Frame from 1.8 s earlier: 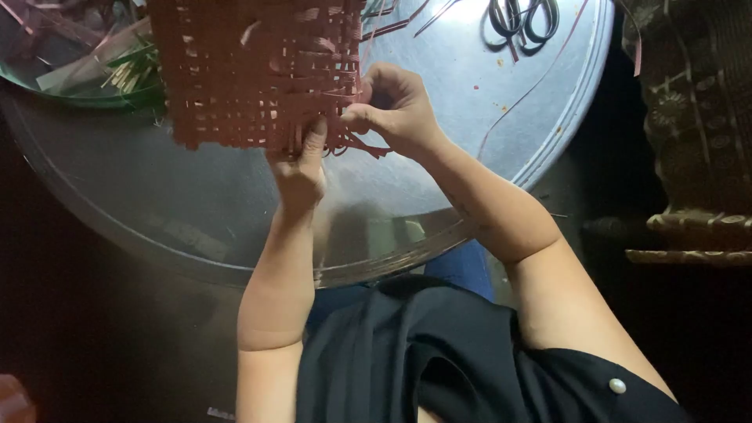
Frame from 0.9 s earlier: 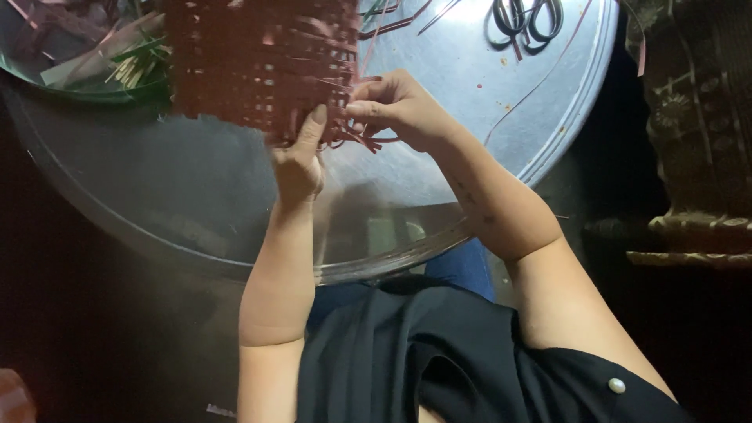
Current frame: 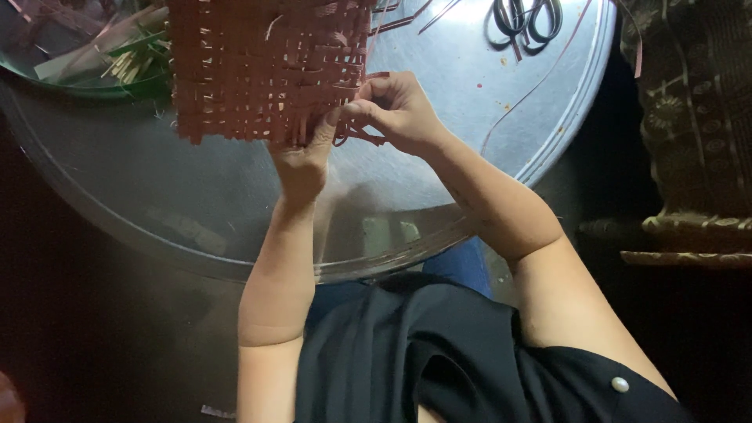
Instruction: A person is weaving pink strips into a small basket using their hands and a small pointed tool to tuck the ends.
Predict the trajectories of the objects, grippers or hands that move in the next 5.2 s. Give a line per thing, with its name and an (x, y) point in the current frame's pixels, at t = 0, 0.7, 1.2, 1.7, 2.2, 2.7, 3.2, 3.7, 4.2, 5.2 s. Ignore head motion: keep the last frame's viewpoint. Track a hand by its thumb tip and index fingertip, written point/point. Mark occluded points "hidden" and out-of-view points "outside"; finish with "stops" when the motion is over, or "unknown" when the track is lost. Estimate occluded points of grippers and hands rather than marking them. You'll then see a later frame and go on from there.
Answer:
pink woven basket: (270, 63) (223, 55) (205, 56) (245, 52) (213, 51) (194, 52) (221, 54) (230, 53) (250, 55) (280, 50)
left hand: (340, 110)/(318, 86) (274, 101)/(287, 105) (291, 95)/(241, 70) (302, 97)/(281, 72) (288, 102)/(271, 78) (261, 98)/(277, 83) (279, 94)/(290, 75) (286, 85)/(278, 77) (301, 106)/(304, 80) (318, 99)/(327, 110)
right hand: (346, 105)/(358, 121) (364, 72)/(354, 91) (339, 118)/(344, 96) (347, 104)/(345, 119) (351, 112)/(346, 108) (335, 118)/(330, 104) (348, 108)/(345, 99) (341, 122)/(325, 116) (338, 116)/(345, 114) (360, 114)/(382, 116)

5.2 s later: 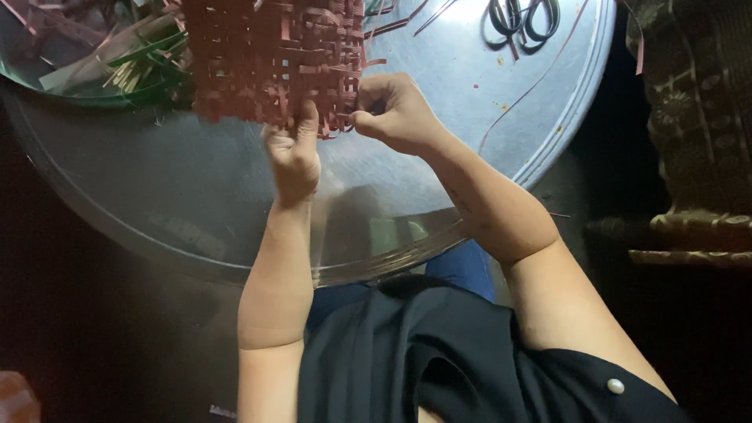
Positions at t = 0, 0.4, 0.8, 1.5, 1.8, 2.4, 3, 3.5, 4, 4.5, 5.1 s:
pink woven basket: (275, 56) (278, 59) (268, 58) (238, 61) (238, 60) (259, 62) (267, 60) (215, 60) (197, 61) (186, 81) (266, 107)
left hand: (313, 104)/(323, 115) (314, 104)/(313, 86) (315, 107)/(297, 84) (288, 97)/(287, 88) (288, 98)/(281, 78) (310, 108)/(300, 80) (320, 109)/(321, 95) (289, 104)/(263, 82) (290, 107)/(289, 85) (293, 118)/(284, 104) (328, 126)/(333, 156)
right hand: (356, 118)/(378, 119) (338, 113)/(353, 123) (336, 113)/(351, 123) (350, 94)/(347, 86) (346, 112)/(340, 100) (341, 111)/(354, 103) (332, 115)/(357, 112) (350, 100)/(345, 91) (348, 98)/(341, 103) (333, 105)/(320, 104) (355, 94)/(350, 89)

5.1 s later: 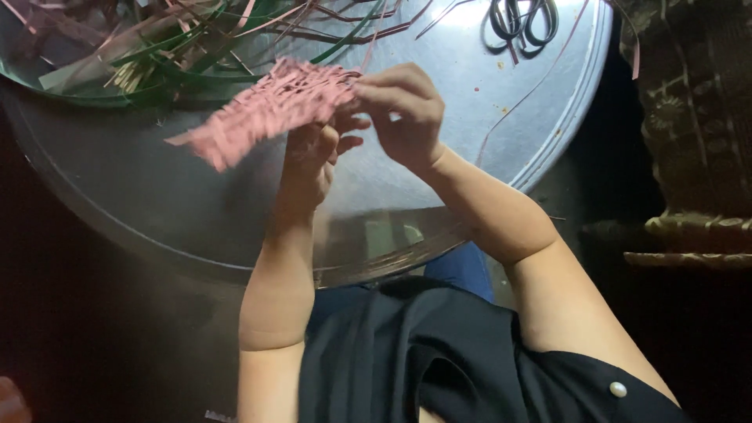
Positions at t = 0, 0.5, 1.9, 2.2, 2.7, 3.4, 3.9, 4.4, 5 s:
pink woven basket: (268, 108) (234, 83) (189, 88) (204, 86) (207, 84) (204, 82) (201, 82) (219, 72) (213, 78)
left hand: (330, 127)/(334, 157) (289, 116)/(300, 101) (310, 115)/(299, 94) (310, 112)/(311, 98) (312, 113)/(298, 98) (315, 112)/(269, 82) (296, 102)/(302, 113) (300, 106)/(306, 114) (302, 105)/(298, 104)
right hand: (356, 96)/(351, 92) (334, 120)/(314, 126) (331, 123)/(331, 128) (334, 129)/(333, 128) (332, 124)/(336, 129) (325, 121)/(328, 128) (321, 118)/(318, 120) (336, 121)/(338, 126) (328, 118)/(331, 121)

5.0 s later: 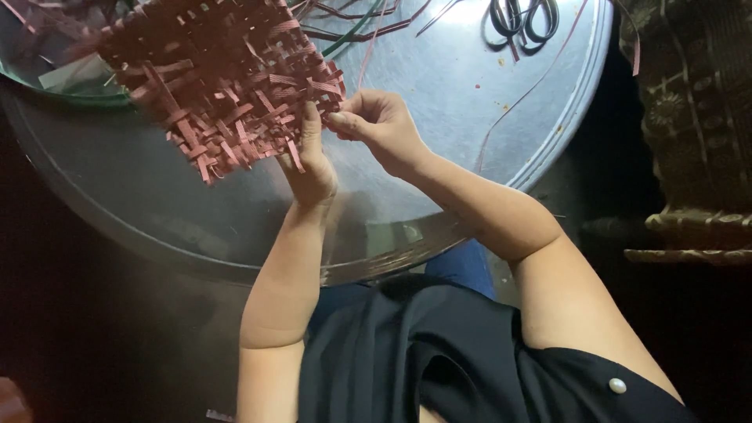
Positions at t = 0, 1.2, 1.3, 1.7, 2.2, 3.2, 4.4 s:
pink woven basket: (217, 76) (228, 86) (223, 87) (230, 92) (239, 81) (349, 71) (364, 106)
left hand: (306, 103)/(302, 102) (315, 119)/(309, 93) (320, 121)/(306, 107) (292, 109)/(276, 84) (296, 106)/(287, 84) (342, 151)/(301, 85) (364, 179)/(362, 160)
right hand: (331, 116)/(334, 119) (338, 115)/(352, 108) (337, 114)/(351, 108) (336, 115)/(331, 96) (348, 96)/(344, 98) (394, 46)/(403, 66) (395, 69)/(380, 69)

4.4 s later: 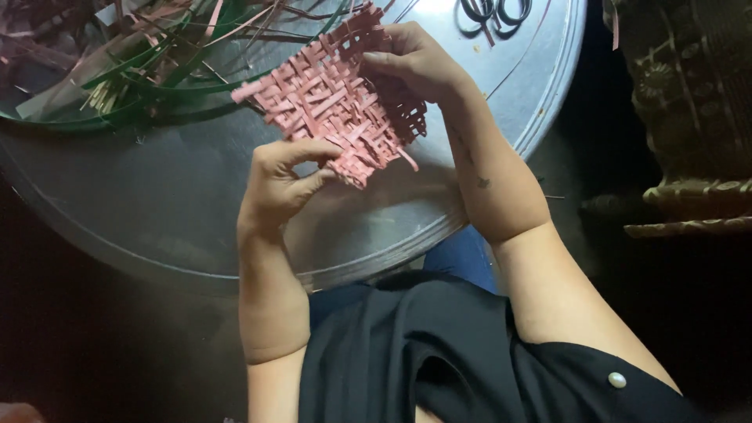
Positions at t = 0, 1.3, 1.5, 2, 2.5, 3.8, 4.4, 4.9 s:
pink woven basket: (335, 100) (288, 92) (288, 91) (321, 87) (324, 80) (302, 94) (303, 104) (298, 98)
left hand: (341, 174)/(337, 156) (306, 118)/(290, 125) (308, 116)/(293, 123) (310, 125)/(298, 122) (240, 91)/(236, 88) (291, 125)/(287, 120) (306, 139)/(301, 128) (310, 135)/(308, 124)
right hand: (363, 60)/(349, 61) (307, 118)/(297, 76) (314, 113)/(305, 69) (345, 67)/(336, 59) (352, 46)/(342, 39) (326, 68)/(302, 60) (321, 131)/(298, 74) (313, 133)/(296, 68)

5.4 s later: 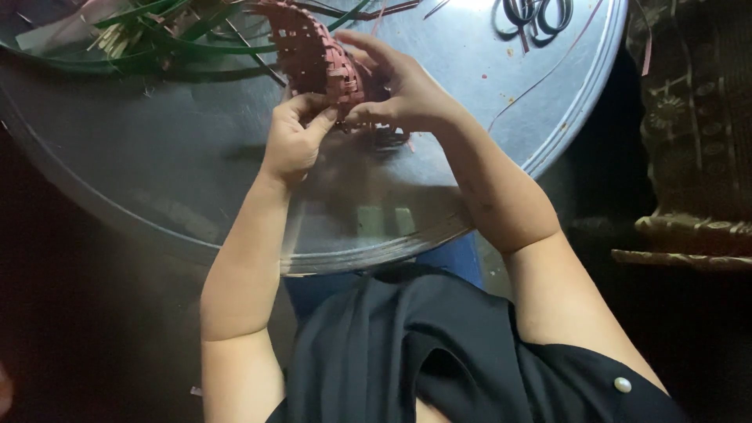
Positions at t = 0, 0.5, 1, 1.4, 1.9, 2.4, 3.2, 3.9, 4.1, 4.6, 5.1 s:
pink woven basket: (329, 71) (286, 56) (320, 74) (326, 70) (299, 40) (319, 32) (367, 159) (375, 173) (369, 178) stops
left hand: (337, 108)/(343, 106) (248, 79)/(255, 55) (293, 89)/(311, 77) (303, 92)/(314, 77) (258, 79)/(260, 69) (336, 105)/(303, 60) (298, 120)/(333, 94) (335, 128)/(339, 100) (340, 135)/(336, 117) (337, 119)/(342, 115) (333, 111)/(337, 125)
right hand: (347, 116)/(335, 37) (377, 53)/(361, 52) (374, 146)/(337, 39) (351, 132)/(331, 36) (379, 87)/(384, 82) (376, 47)/(375, 23) (364, 117)/(388, 115) (360, 128)/(352, 115) (353, 137)/(345, 124) (351, 104)/(341, 92) (338, 106)/(343, 111)

